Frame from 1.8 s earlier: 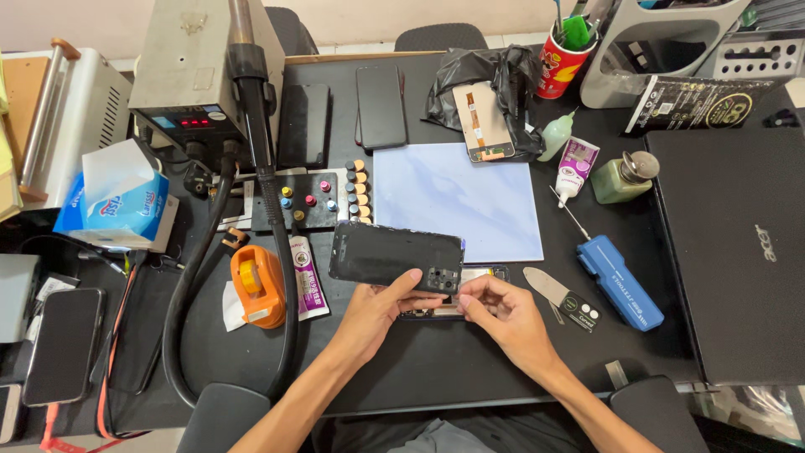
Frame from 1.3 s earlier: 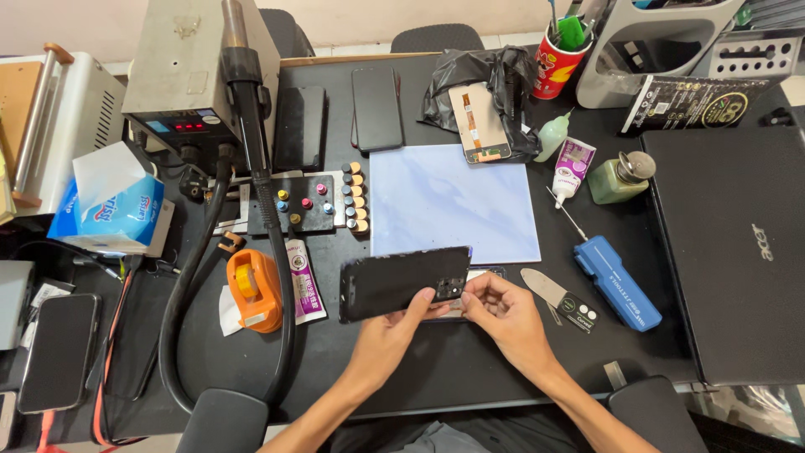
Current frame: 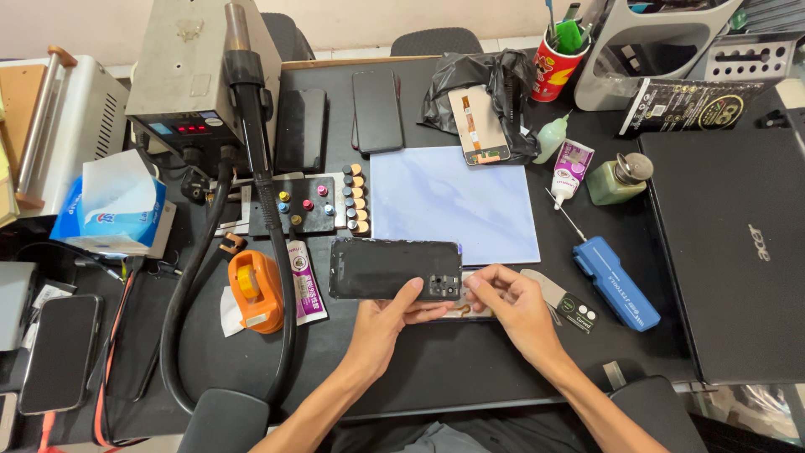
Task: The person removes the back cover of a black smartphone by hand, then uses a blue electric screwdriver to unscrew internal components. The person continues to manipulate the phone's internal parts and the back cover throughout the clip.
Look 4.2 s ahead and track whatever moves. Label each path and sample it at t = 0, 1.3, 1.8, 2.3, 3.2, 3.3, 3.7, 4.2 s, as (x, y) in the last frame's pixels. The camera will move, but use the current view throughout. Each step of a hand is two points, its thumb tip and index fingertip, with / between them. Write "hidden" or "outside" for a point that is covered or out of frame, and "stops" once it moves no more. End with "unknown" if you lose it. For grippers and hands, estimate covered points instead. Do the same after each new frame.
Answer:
black smartphone back cover: (395, 271) (405, 278) (382, 265) (354, 251) (353, 238) stops
blue electric screwdriver: (616, 284) (616, 284) (616, 284) (606, 264) (503, 324) (506, 322) (498, 328) (498, 325)
left hand: (415, 280)/(432, 280) (424, 290)/(438, 284) (400, 272)/(414, 272) (378, 257)/(390, 252) (380, 260)/(387, 271) stops
right hand: (475, 283)/(468, 287) (471, 289)/(475, 292) (549, 260)/(576, 232) (579, 264)/(618, 243) (483, 333)/(502, 308) (485, 333)/(504, 308) (479, 338)/(497, 315) (477, 335)/(498, 308)

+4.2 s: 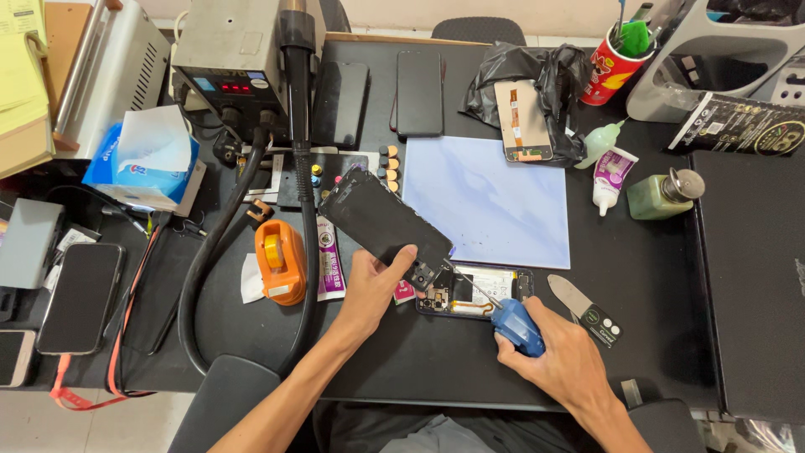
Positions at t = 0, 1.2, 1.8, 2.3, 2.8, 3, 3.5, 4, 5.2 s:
left hand: (414, 249)/(422, 261) (412, 248)/(421, 259) (411, 246)/(420, 258) (411, 246)/(419, 257) (410, 247)/(418, 251) (410, 247)/(419, 253) (409, 247)/(419, 255) (409, 249)/(414, 252) (405, 246)/(405, 247)
right hand: (500, 339)/(524, 314) (496, 341)/(518, 320) (496, 350)/(514, 319) (497, 348)/(516, 320) (497, 345)/(515, 319) (497, 349)/(515, 319) stops

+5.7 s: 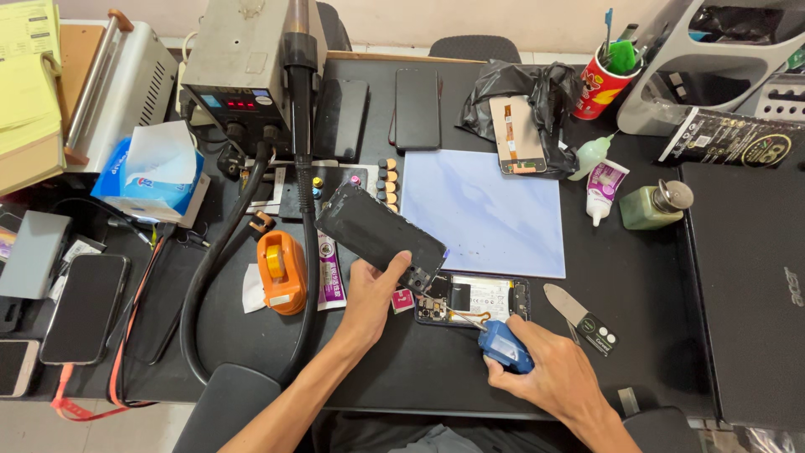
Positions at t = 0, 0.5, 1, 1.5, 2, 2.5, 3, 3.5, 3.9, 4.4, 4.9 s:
black smartphone back cover: (382, 238) (387, 239) (393, 245) (399, 251) (416, 247) (428, 257) (441, 265) (433, 258) stops
blue electric screwdriver: (511, 350) (509, 350) (602, 288) (604, 288) (636, 302) stops
left hand: (404, 257)/(409, 256) (410, 259)/(411, 263) (415, 263)/(413, 272) (424, 270)/(433, 245) (441, 281)/(449, 258) (450, 294)/(454, 293) (455, 305)/(451, 306) (453, 294)/(462, 277) (455, 289)/(463, 267) (454, 287)/(465, 265) (457, 292)/(467, 271)
right hand: (491, 361)/(508, 330) (490, 361)/(504, 321) (576, 286)/(607, 256) (569, 279)/(609, 247) (475, 304)/(468, 293) (474, 306)/(472, 310) (474, 322)/(481, 315) (479, 301)/(474, 301) (484, 299)/(476, 300) (485, 294)/(476, 302) (486, 288)/(475, 297)

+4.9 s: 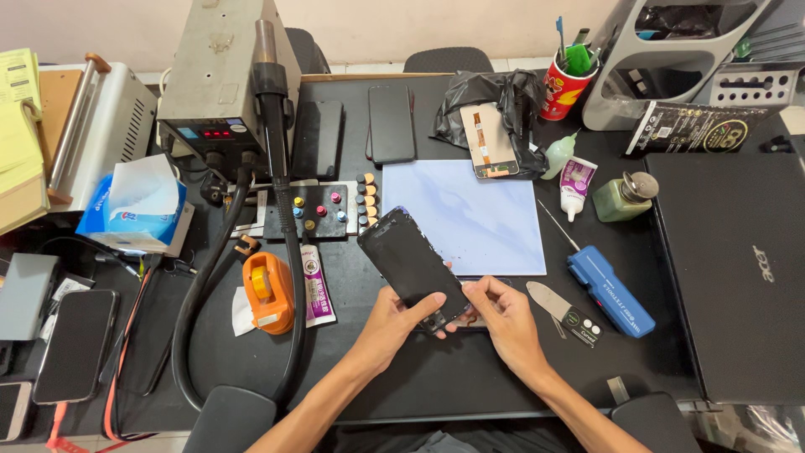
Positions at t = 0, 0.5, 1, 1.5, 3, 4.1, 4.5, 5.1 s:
black smartphone back cover: (413, 269) (404, 267) (405, 267) (405, 267) (408, 268) (406, 266) (405, 265) (394, 265)
blue electric screwdriver: (610, 291) (610, 291) (610, 291) (610, 291) (610, 291) (610, 291) (610, 291) (587, 264)
left hand: (440, 297)/(449, 276) (434, 288)/(442, 279) (436, 290)/(446, 271) (435, 291)/(444, 273) (435, 291)/(444, 272) (431, 289)/(443, 273) (431, 287)/(441, 271) (424, 287)/(432, 265)
right hand: (469, 291)/(460, 300) (467, 296)/(456, 294) (467, 295)/(455, 294) (468, 295)/(455, 294) (463, 299)/(463, 302) (473, 294)/(479, 268) (471, 295)/(474, 271) (560, 254)/(576, 234)

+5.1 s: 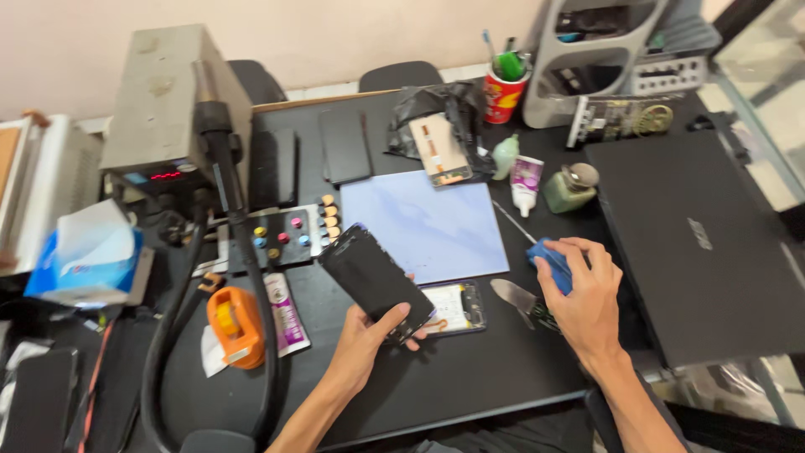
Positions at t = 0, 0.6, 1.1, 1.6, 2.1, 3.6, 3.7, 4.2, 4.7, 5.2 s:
blue electric screwdriver: (561, 273) (566, 278) (493, 346) (491, 356) stops
left hand: (406, 305)/(414, 283) (411, 303)/(418, 306) (392, 302)/(399, 312) (384, 297)/(390, 300) (385, 299)/(390, 299) (384, 295)/(389, 296) (384, 294)/(390, 298) stops
right hand: (535, 265)/(548, 246) (543, 282)/(571, 254) (475, 358)/(481, 317) (475, 372)/(475, 329) (474, 374)/(474, 332) (478, 375)/(476, 332) (479, 375)/(477, 333) (480, 378)/(478, 333) (481, 372)/(480, 327) (490, 378)/(474, 327)

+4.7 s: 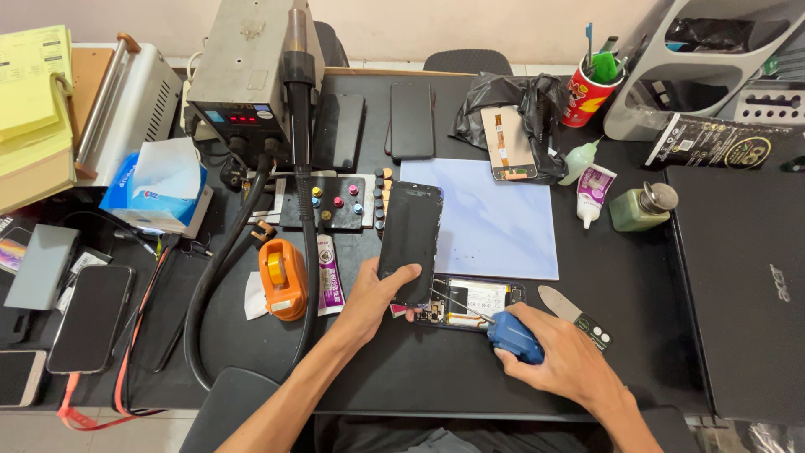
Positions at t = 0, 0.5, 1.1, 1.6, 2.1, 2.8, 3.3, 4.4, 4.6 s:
black smartphone back cover: (410, 244) (410, 245) (411, 244) (415, 245) (415, 246) (413, 247) (413, 249) (419, 255) (421, 257)
left hand: (418, 268)/(422, 272) (417, 270)/(418, 276) (418, 270)/(419, 276) (419, 273)/(420, 280) (419, 274)/(420, 281) (418, 274)/(420, 281) (418, 276)/(418, 286) (424, 282)/(425, 289) (425, 284)/(426, 290)

